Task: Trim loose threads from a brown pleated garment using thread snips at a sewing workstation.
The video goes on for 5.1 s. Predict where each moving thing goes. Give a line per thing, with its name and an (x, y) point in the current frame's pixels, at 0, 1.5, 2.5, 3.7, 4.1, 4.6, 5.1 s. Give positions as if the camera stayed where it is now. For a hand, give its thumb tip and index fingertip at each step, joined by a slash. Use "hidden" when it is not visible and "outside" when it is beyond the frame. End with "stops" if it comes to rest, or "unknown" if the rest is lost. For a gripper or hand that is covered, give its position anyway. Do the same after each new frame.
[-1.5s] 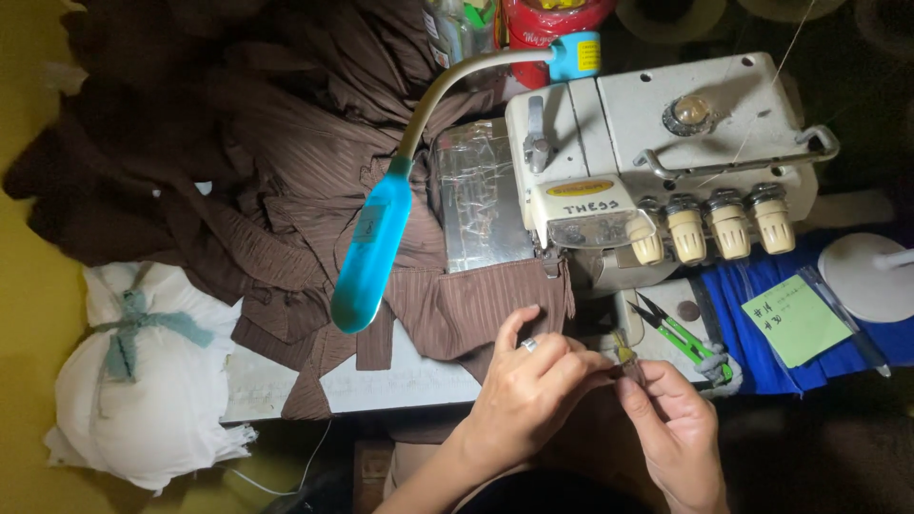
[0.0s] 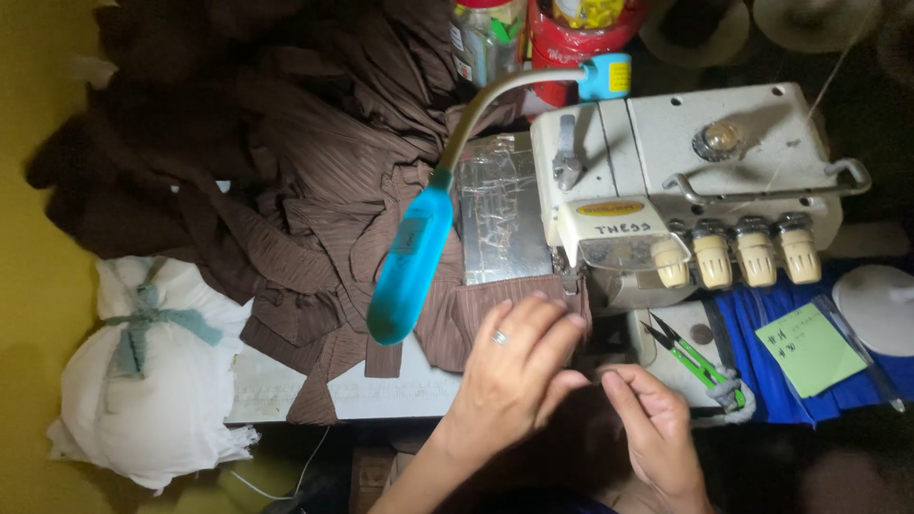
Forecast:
brown pleated garment: (493, 311) (510, 318) (496, 304) (466, 323) (483, 323) (508, 311) (509, 311)
left hand: (580, 377)/(579, 333) (477, 296)/(481, 260) (496, 300)/(509, 290) (535, 312)/(538, 296) (562, 343)/(572, 311) (571, 399)/(582, 340) (515, 357)/(534, 359)
right hand: (608, 380)/(586, 383) (564, 378)/(556, 367) (541, 285)/(548, 299) (571, 318)/(553, 289) (583, 347)/(596, 327) (586, 373)/(584, 379) (538, 378)/(534, 343)

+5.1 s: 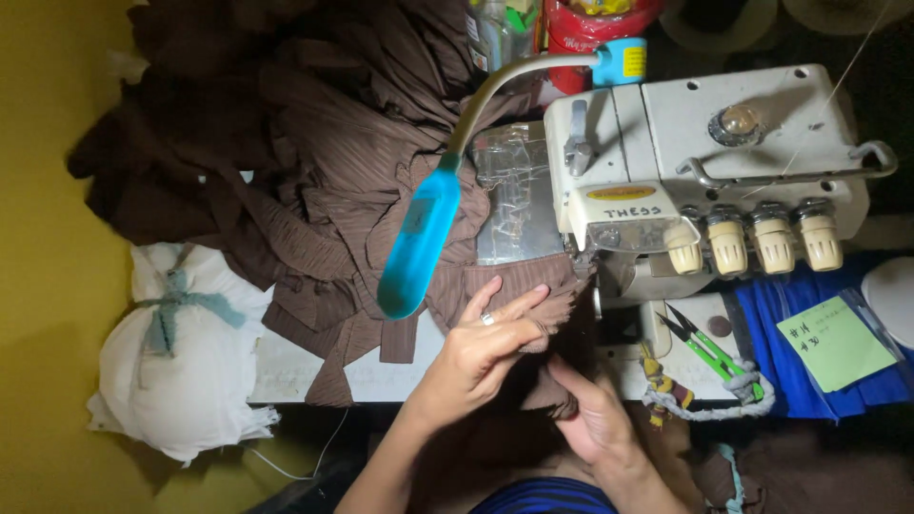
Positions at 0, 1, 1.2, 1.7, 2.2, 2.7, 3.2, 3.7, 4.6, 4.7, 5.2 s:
brown pleated garment: (521, 297) (526, 308) (529, 306) (529, 303) (525, 304) (525, 320) (527, 323) (526, 319) (524, 298) (525, 284) (505, 235)
left hand: (525, 341)/(544, 343) (561, 388)/(578, 378) (566, 386)/(587, 378) (582, 377)/(558, 382) (575, 377)/(555, 369) (498, 362)/(483, 353) (564, 417)/(573, 399) (575, 429)/(592, 403) (564, 398)/(575, 367) (566, 383)/(575, 351) (560, 306)/(565, 266)
right hand: (550, 365)/(547, 331) (587, 413)/(576, 377) (588, 419)/(581, 388) (583, 418)/(578, 371) (598, 375)/(594, 391) (603, 374)/(591, 380) (600, 379)/(590, 385) (603, 385)/(594, 394) (594, 365)/(593, 383) (591, 347)/(595, 371) (593, 296)/(608, 342)

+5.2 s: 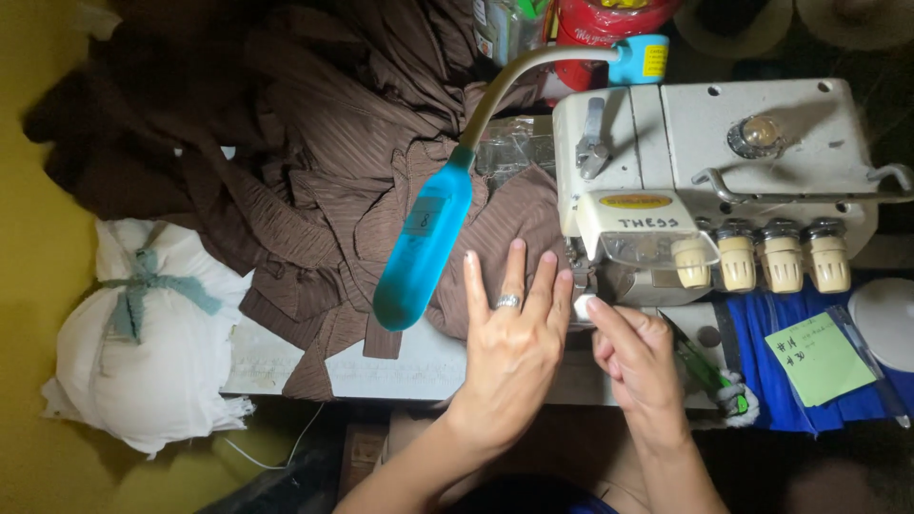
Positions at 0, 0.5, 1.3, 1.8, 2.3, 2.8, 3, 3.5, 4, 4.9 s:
brown pleated garment: (507, 236) (498, 205) (512, 273) (517, 283) (507, 269) (515, 224) (514, 192) (507, 145) (503, 182) (501, 162)
left hand: (560, 315)/(568, 273) (569, 278)/(543, 213) (566, 348)/(575, 282) (584, 382)/(601, 362) (555, 364)/(579, 356) (510, 307)/(552, 317) (510, 277)/(542, 287) (503, 206)/(540, 215) (487, 402)/(508, 383) (558, 289)/(549, 230)
right hand: (592, 303)/(604, 352) (518, 371)/(522, 338) (663, 433)/(667, 368) (638, 427)/(648, 433) (636, 458)/(674, 458) (599, 438)/(595, 443) (584, 409)/(568, 421) (578, 377)/(562, 379) (555, 462)/(555, 456) (570, 429)/(581, 444)

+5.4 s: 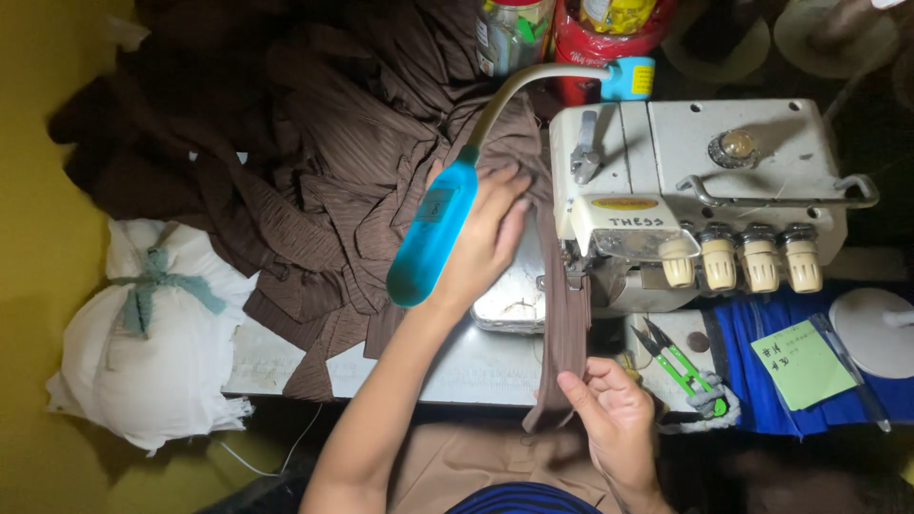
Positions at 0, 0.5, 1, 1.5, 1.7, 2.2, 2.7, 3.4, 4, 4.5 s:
brown pleated garment: (507, 143) (497, 181) (499, 180) (501, 163) (501, 161) (456, 172) (427, 176) (373, 148) (431, 208) (431, 208)
left hand: (528, 217)/(531, 191) (555, 476)/(557, 447) (546, 466)/(549, 455) (571, 380)/(568, 340) (567, 361)/(567, 321) (555, 295)/(543, 253) (476, 233)/(466, 208) (290, 47)/outside (457, 448)/(444, 422) (449, 427)/(451, 400)
right hand: (566, 380)/(572, 366) (570, 455)/(564, 426) (573, 453)/(571, 423) (564, 435)/(564, 425) (564, 400)/(570, 384) (577, 323)/(572, 304) (587, 389)/(581, 370) (555, 425)/(544, 411) (573, 450)/(597, 447) (602, 426)/(610, 434)

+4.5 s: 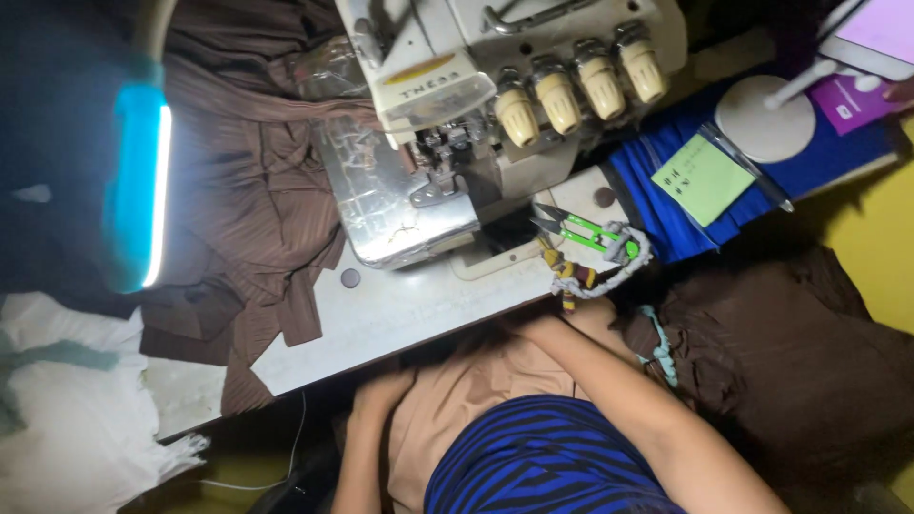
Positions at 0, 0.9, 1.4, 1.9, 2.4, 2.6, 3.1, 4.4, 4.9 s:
bunch of brown ribbed fabric pieces: hidden (512, 399) (353, 447) stops
brown ribbed fabric piece: hidden hidden (818, 337) (818, 337) (821, 363) (664, 472) (493, 382) (455, 386) (469, 323)
left hand: (419, 379)/(413, 353) outside/(432, 481) (348, 443)/(348, 432) (428, 405)/(430, 383) (517, 396)/(526, 368) (636, 482)/(635, 384) (369, 370)/(369, 379) (493, 354)/(489, 352) (501, 351)/(493, 350)
right hand: (559, 317)/(569, 321) (645, 310)/(643, 304) (714, 324)/(727, 311) (758, 389)/(777, 376) (835, 358)/(827, 358) (633, 424)/(636, 442) (620, 354)/(605, 341) (506, 332)/(494, 328) (511, 316)/(488, 317)

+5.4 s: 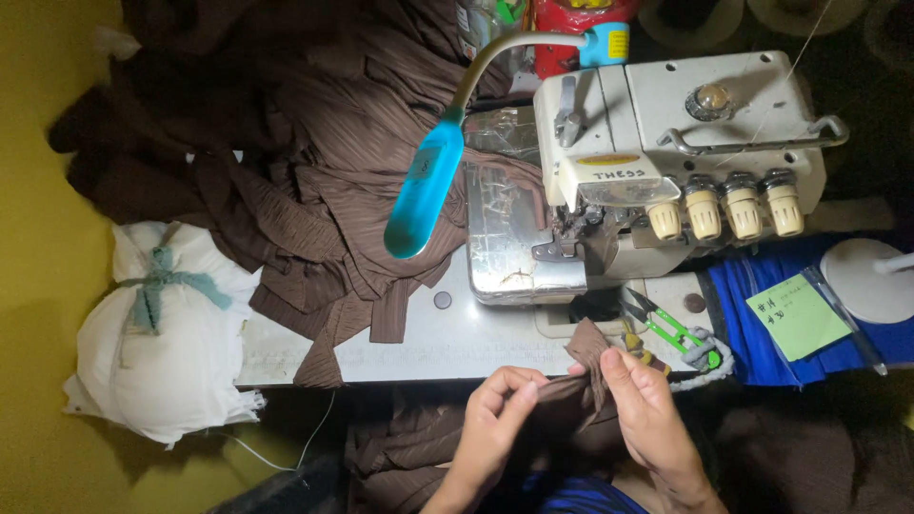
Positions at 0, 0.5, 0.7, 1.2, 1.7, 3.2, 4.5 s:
brown ribbed fabric piece: (586, 374) (556, 365) (562, 383) (551, 383) (557, 372) (507, 327) (515, 316)
left hand: (535, 388)/(536, 400) (550, 410)/(542, 423) (557, 423)/(540, 437) (565, 444)/(551, 453) (552, 419)/(540, 420) (514, 296)/(514, 294) (478, 217)/(476, 213)
right hand: (606, 354)/(582, 372) (563, 382)/(553, 352) (597, 348)/(575, 342) (573, 362)/(563, 355) (588, 343)/(570, 349) (496, 362)/(503, 341) (560, 398)/(564, 396)

